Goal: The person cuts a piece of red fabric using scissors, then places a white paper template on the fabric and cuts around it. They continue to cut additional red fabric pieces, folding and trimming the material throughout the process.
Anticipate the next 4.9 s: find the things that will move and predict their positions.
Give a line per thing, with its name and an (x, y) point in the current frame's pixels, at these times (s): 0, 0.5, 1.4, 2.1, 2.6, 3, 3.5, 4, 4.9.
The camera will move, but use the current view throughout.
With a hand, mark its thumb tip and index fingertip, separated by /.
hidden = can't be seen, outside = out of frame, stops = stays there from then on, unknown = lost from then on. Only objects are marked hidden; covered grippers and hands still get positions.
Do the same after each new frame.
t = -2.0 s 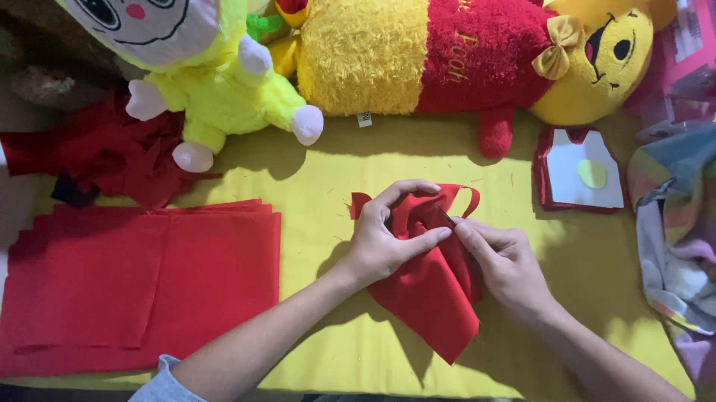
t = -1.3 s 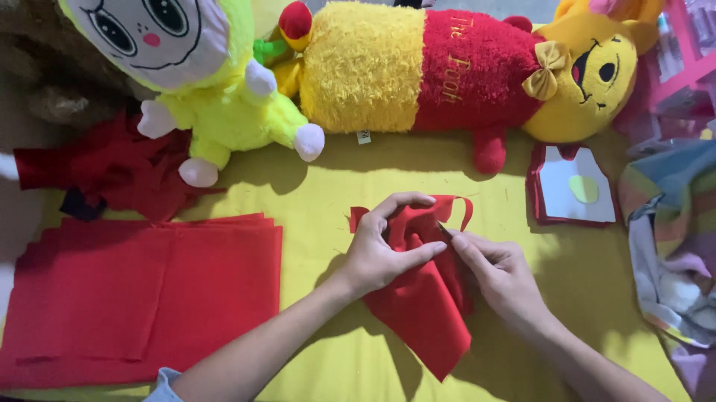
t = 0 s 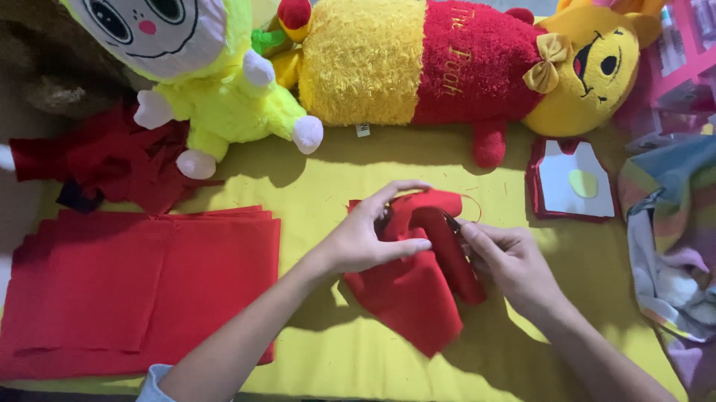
red fabric piece: (414, 277) (407, 277) (379, 289) (383, 290) (384, 291) (383, 292) (380, 292) (384, 292) (389, 291)
thread snip scissors: (455, 227) (464, 242) (447, 253) (445, 254) stops
left hand: (424, 248)/(431, 185) (402, 227)/(427, 212) (417, 254)/(429, 229) (419, 261)/(434, 223) (419, 264)/(434, 227) (421, 267)/(435, 232) (420, 266)/(436, 235) (420, 267)/(433, 233) (425, 262)/(434, 228)
right hand: (462, 226)/(441, 230) (467, 237)/(459, 258) (461, 254)/(438, 252) (452, 259)/(429, 250) (448, 260)/(429, 255) (448, 263)/(429, 261) (446, 264)/(430, 266) (446, 264)/(426, 257) (445, 260)/(425, 250)

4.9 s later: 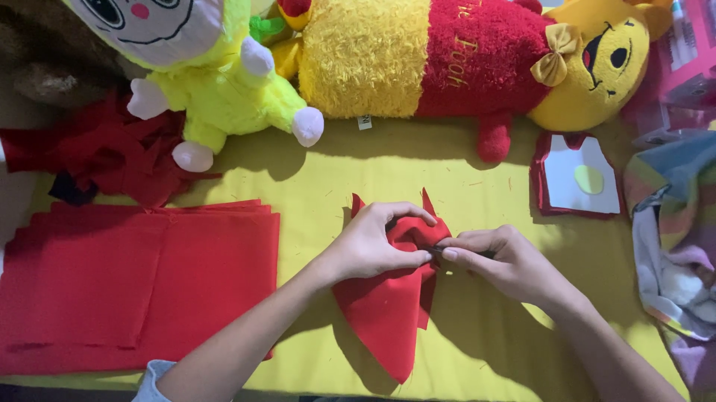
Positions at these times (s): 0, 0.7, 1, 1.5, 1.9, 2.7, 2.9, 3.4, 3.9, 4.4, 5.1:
red fabric piece: (389, 288) (400, 277) (406, 276) (417, 248) (421, 207) (433, 193) (425, 188) (415, 190) (417, 194) stops
thread snip scissors: (443, 251) (481, 237) (471, 240) (480, 236) (483, 254) (453, 232) (453, 218) (444, 227) (442, 235) stops
left hand: (426, 259)/(436, 224) (425, 247)/(435, 192) (417, 242)/(426, 183) (428, 171)/(407, 134) (398, 231)/(359, 200) (435, 235)/(412, 186) (432, 218)/(410, 205) (419, 223)/(409, 209) (421, 227)/(406, 194) (416, 242)/(397, 206) (421, 238)/(398, 203)
right hand: (447, 256)/(427, 246) (462, 252)/(453, 232) (458, 249)/(452, 236) (465, 234)/(470, 256) (456, 260)/(460, 261) (451, 249)/(463, 283) (455, 233)/(463, 260) (457, 225)/(472, 267) (451, 240)/(466, 270) stops

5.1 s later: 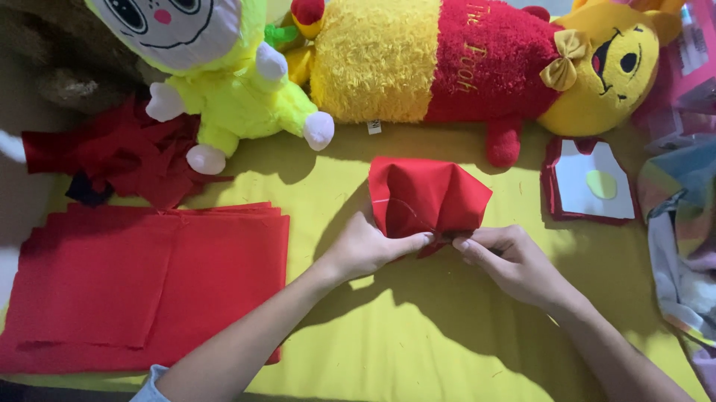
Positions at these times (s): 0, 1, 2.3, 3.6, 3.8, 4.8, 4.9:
red fabric piece: (427, 199) (426, 200) (429, 202) (436, 208) (437, 208) (442, 207) (442, 206)
left hand: (431, 241)/(407, 206) (431, 242)/(415, 210) (435, 248)/(414, 213) (451, 234)/(419, 216) (461, 233)/(414, 217) (453, 234)/(427, 211) (435, 225)/(400, 173)
right hand: (462, 248)/(478, 273) (460, 248)/(472, 274) (451, 246)/(469, 275) (460, 241)/(463, 267) (457, 238)/(463, 267) (460, 236)/(469, 270) (462, 234)/(471, 271)

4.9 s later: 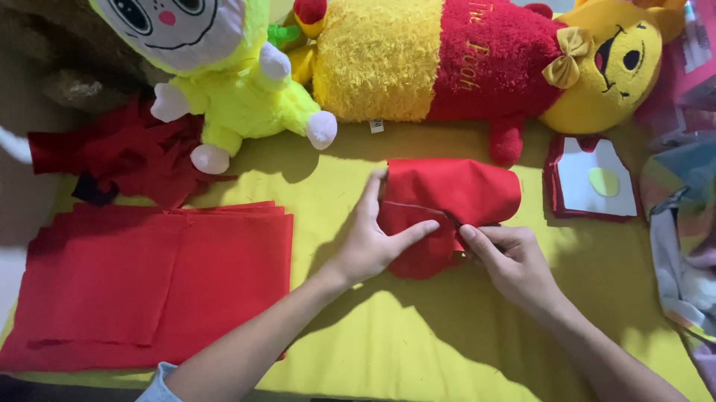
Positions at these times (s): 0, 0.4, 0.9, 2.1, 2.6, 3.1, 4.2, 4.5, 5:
red fabric piece: (445, 204) (447, 216) (447, 222) (447, 222) (447, 225) (449, 226) (451, 223) (453, 220) (458, 227)
thread snip scissors: (458, 226) (454, 233) (450, 242) (449, 246) (447, 246) (446, 247) (441, 247) (449, 240) (447, 247)
left hand: (438, 223)/(403, 172) (431, 239)/(436, 197) (429, 253)/(442, 207) (429, 257)/(446, 209) (429, 262)/(447, 212) (431, 263)/(450, 212) (435, 273)/(457, 219) (443, 247)/(454, 194) (430, 260)/(451, 214)
right hand: (465, 232)/(473, 268) (464, 239)/(476, 274) (457, 243)/(469, 275) (458, 251)/(459, 269) (450, 252)/(461, 275) (450, 252)/(462, 278) (448, 253)/(459, 284) (454, 248)/(462, 276) (453, 256)/(463, 283)

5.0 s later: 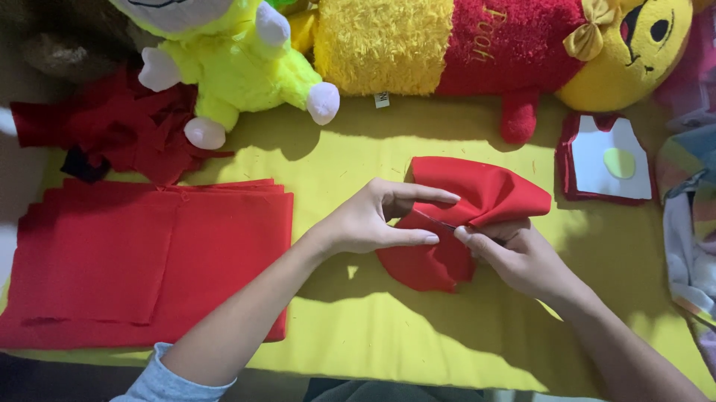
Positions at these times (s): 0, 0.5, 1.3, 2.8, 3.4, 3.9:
red fabric piece: (464, 207) (466, 206) (474, 201) (503, 143) stops
thread snip scissors: (452, 228) (453, 228) (449, 231) hidden (606, 255) (606, 255)
white paper vest template: (609, 161) (609, 161) (609, 161) (609, 161) (622, 150) (709, 174)
yellow tailor's chalk: (620, 163) (620, 163) (620, 163) (620, 163) (622, 173) (669, 185)
red vest-shaped fabric cutout: hidden hidden hidden (514, 232) (534, 261) (534, 261)
left hand: (435, 241)/(458, 193) (436, 242)/(461, 192) (438, 255)/(462, 199) (491, 244)/(499, 178) (577, 196)/(599, 175) (640, 194)/(680, 183)
right hand: (458, 237)/(467, 265) (451, 235)/(472, 267) (466, 240)/(464, 258) (553, 236)/(559, 195) (645, 193)/(645, 184) (685, 199)/(679, 200)

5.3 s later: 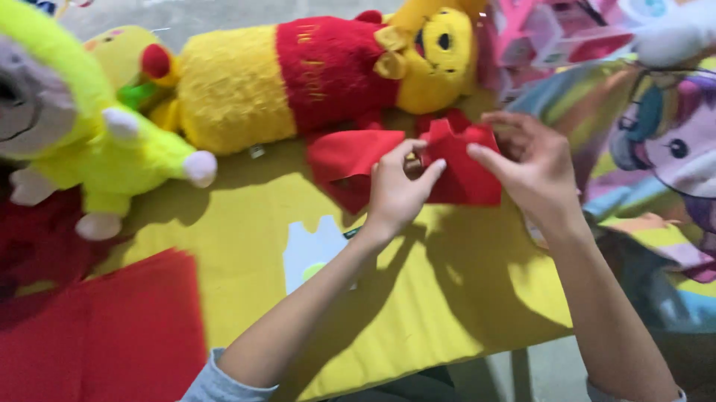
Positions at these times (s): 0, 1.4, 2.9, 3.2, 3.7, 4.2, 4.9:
red fabric piece: (347, 162) (359, 157) (317, 208) (308, 231) (307, 221) (314, 214) (285, 207)
red vest-shaped fabric cutout: (461, 165) (463, 142) stops
left hand: (448, 164)/(434, 144) (335, 176)/(351, 143) (293, 247)/(270, 193) (313, 211)/(319, 195) (278, 193)/(258, 175) (274, 186)/(257, 164) (261, 190)/(221, 141)
right hand: (471, 149)/(488, 108) (422, 157)/(422, 152) (354, 187)/(338, 168) (325, 192)/(320, 167) (334, 216)/(348, 157) (344, 203)/(336, 187) (364, 235)/(354, 205)

